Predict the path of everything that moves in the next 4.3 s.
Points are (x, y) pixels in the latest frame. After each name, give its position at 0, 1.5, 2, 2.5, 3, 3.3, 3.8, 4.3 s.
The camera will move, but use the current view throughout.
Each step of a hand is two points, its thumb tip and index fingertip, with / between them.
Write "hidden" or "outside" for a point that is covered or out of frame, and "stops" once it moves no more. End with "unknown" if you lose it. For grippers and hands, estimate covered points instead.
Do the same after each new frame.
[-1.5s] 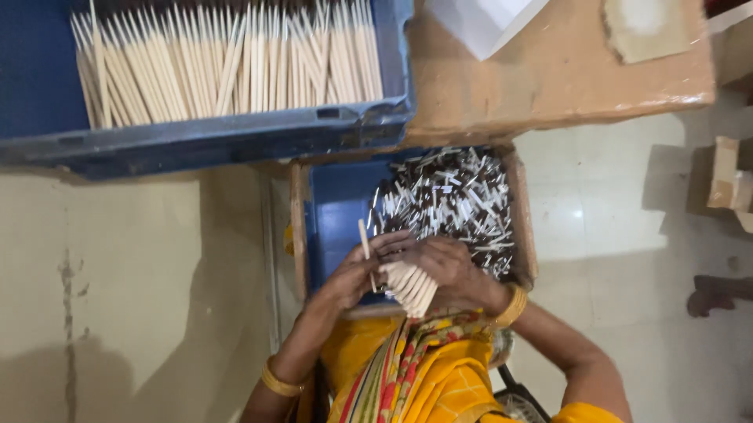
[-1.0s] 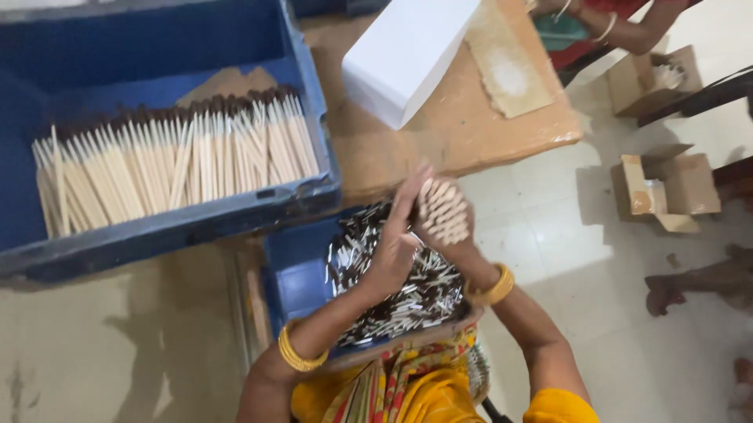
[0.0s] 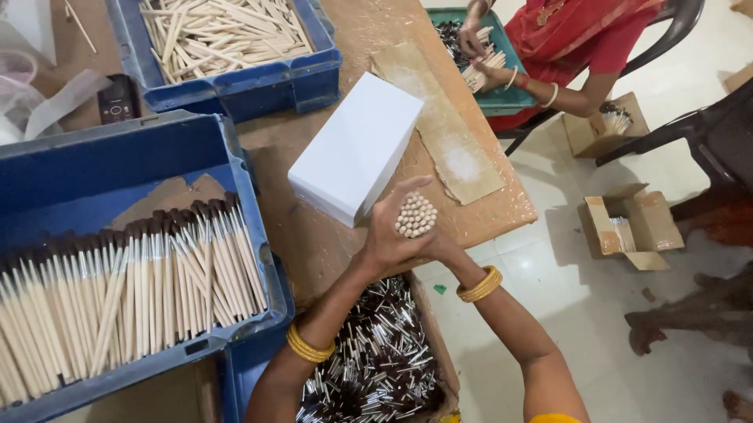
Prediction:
bundle of wooden brush handles: (415, 216) (443, 193) (376, 111) (374, 98) (364, 103) (378, 108) (479, 122) (466, 133)
white cardboard box: (356, 148) (334, 101) (238, 122) (245, 125) (263, 128) (283, 123) (345, 119) (343, 137)
left hand: (436, 227)/(426, 175) (318, 181)/(261, 158) (274, 247)/(286, 211) (273, 257)/(275, 225) (267, 249)/(276, 218) (273, 223)/(274, 191) (358, 193)/(286, 154) (422, 248)/(419, 221)
right hand: (395, 244)/(394, 212) (433, 168)/(445, 174) (362, 90)/(376, 92) (346, 96)/(358, 96) (332, 105)/(332, 88) (365, 86)/(370, 92) (481, 95)/(491, 93) (453, 109)/(466, 112)

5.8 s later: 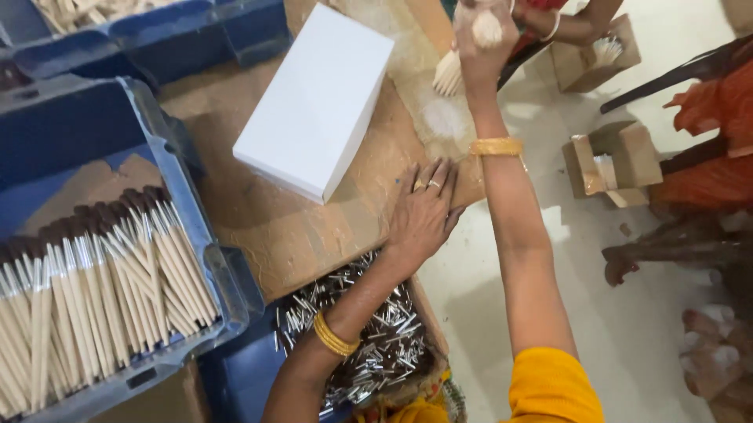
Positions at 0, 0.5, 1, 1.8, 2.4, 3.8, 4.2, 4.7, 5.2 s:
bundle of wooden brush handles: (467, 52) (503, 186) (315, 420) (270, 418) outside outside outside outside outside
left hand: (463, 206)/(451, 163) (444, 253)/(433, 246) (331, 405)/(356, 384) outside/(291, 415) outside/(250, 408) outside/(266, 407) outside/(282, 411) outside/(242, 420) outside
right hand: (462, 19)/(475, 24) (521, 159)/(532, 168) outside (327, 360)/(318, 343) (303, 366)/(280, 342) (292, 349)/(290, 348) (292, 365)/(290, 366) (285, 385)/(275, 378) (274, 375)/(273, 367)

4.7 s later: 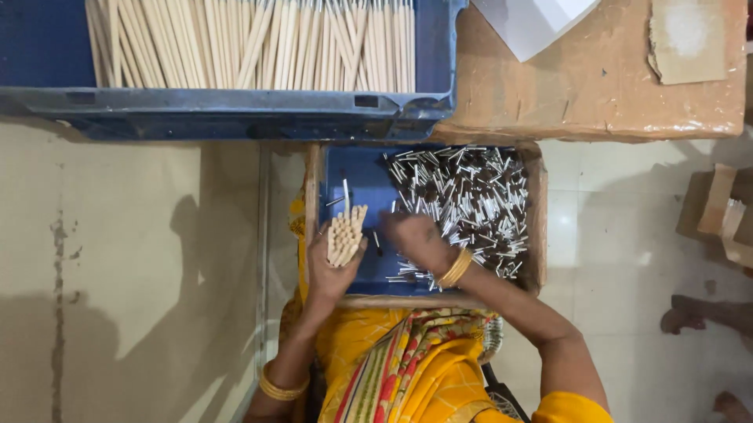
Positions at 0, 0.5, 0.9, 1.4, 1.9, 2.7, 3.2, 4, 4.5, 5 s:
bundle of wooden brush handles: (345, 237) (329, 249) (343, 250) (356, 249) (354, 268) (348, 255) (344, 249) (344, 260) (359, 245) (367, 248)
left hand: (363, 243)/(355, 231) (357, 256)/(354, 241) (368, 257)/(371, 248) (377, 262)/(372, 249) (364, 275)/(357, 259) (368, 265)/(361, 248) (370, 256)/(372, 247) (361, 276)/(356, 266) (381, 255)/(383, 248) (390, 261)/(392, 252)
right hand: (387, 230)/(381, 221) (390, 213)/(391, 207) (406, 206)/(399, 207) (397, 219)/(393, 221) (346, 218)/(340, 208) (355, 181)/(355, 172) (401, 205)/(397, 209) (371, 178)/(371, 173) (420, 200)/(412, 201) (427, 210)/(424, 215)

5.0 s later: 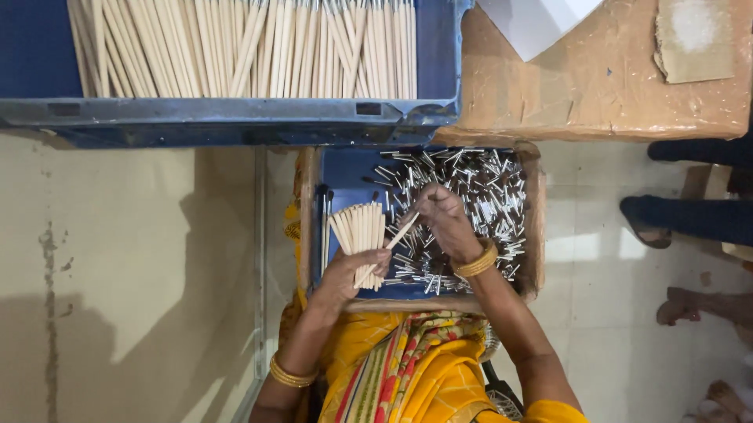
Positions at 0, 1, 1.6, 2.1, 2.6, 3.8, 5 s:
bundle of wooden brush handles: (361, 241) (341, 240) (346, 241) (382, 256) (339, 246) (366, 260) (357, 254)
left hand: (385, 254)/(387, 245) (366, 246)/(368, 239) (371, 246)/(373, 238) (380, 256)/(376, 241) (356, 259)/(351, 245) stops
right hand: (423, 203)/(420, 207) (405, 198)/(398, 196) (410, 201)/(404, 201) (400, 208)/(400, 212) (384, 185)/(377, 166) (371, 207)/(372, 211) (379, 194)/(380, 198)

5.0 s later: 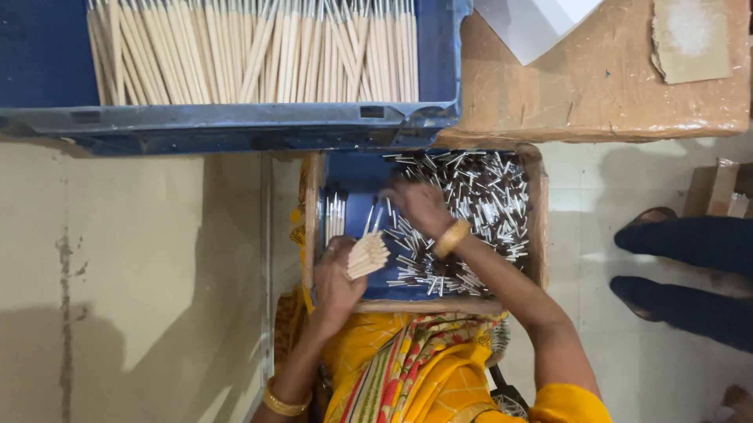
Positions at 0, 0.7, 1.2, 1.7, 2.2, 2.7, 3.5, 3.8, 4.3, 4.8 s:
bundle of wooden brush handles: (367, 255) (344, 242) (341, 248) (375, 255) (350, 253) (365, 256) (343, 251) (343, 247) (369, 253) (342, 253)
left hand: (366, 260)/(362, 247) (366, 249)/(361, 243) (365, 246)/(366, 239) (373, 256)/(370, 241) (373, 258)/(371, 248) (384, 267)/(384, 252) (367, 260)/(365, 254) (371, 248)/(372, 242) (369, 253)/(364, 241) (367, 255)/(366, 243)
right hand: (388, 197)/(390, 200) (395, 175)/(396, 177) (401, 196)/(398, 191) (388, 209)/(388, 213) (392, 197)/(392, 191) (406, 222)/(401, 225) (392, 177)/(389, 172) (405, 197)/(403, 198) (388, 217)/(386, 209) (395, 207)/(395, 203)

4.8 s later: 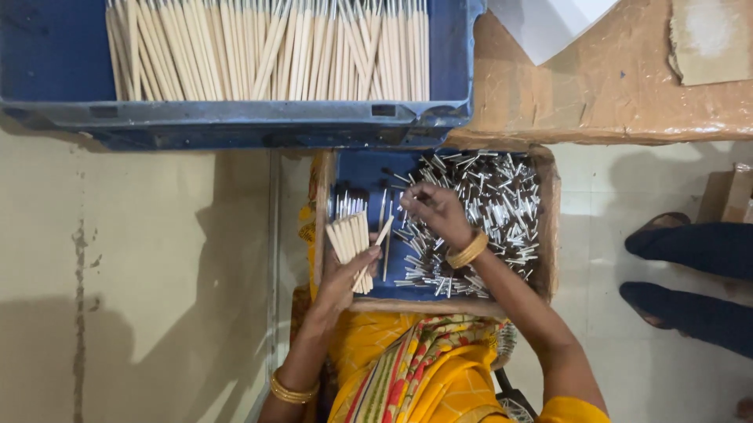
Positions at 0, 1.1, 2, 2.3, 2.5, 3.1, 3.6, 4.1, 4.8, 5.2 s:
bundle of wooden brush handles: (351, 247) (352, 251) (383, 260) (358, 248) (345, 250) (387, 258) (356, 250) (357, 248) (367, 252) (351, 251)
left hand: (375, 250)/(375, 238) (373, 262)/(369, 257) (378, 260)/(373, 247) (373, 256)/(366, 239) (370, 249)/(369, 238) (382, 254)/(382, 243) (375, 259)/(375, 254) (381, 248)/(385, 242) (378, 257)/(378, 247) (374, 261)/(369, 249)
right hand: (405, 203)/(405, 199) (397, 188)/(391, 175) (394, 210)/(398, 213) (398, 193)/(394, 177) (397, 196)/(395, 194) (407, 211)/(408, 209) (411, 194)/(400, 180) (414, 207)/(413, 204) (405, 194)/(414, 199) (413, 172)/(418, 162)

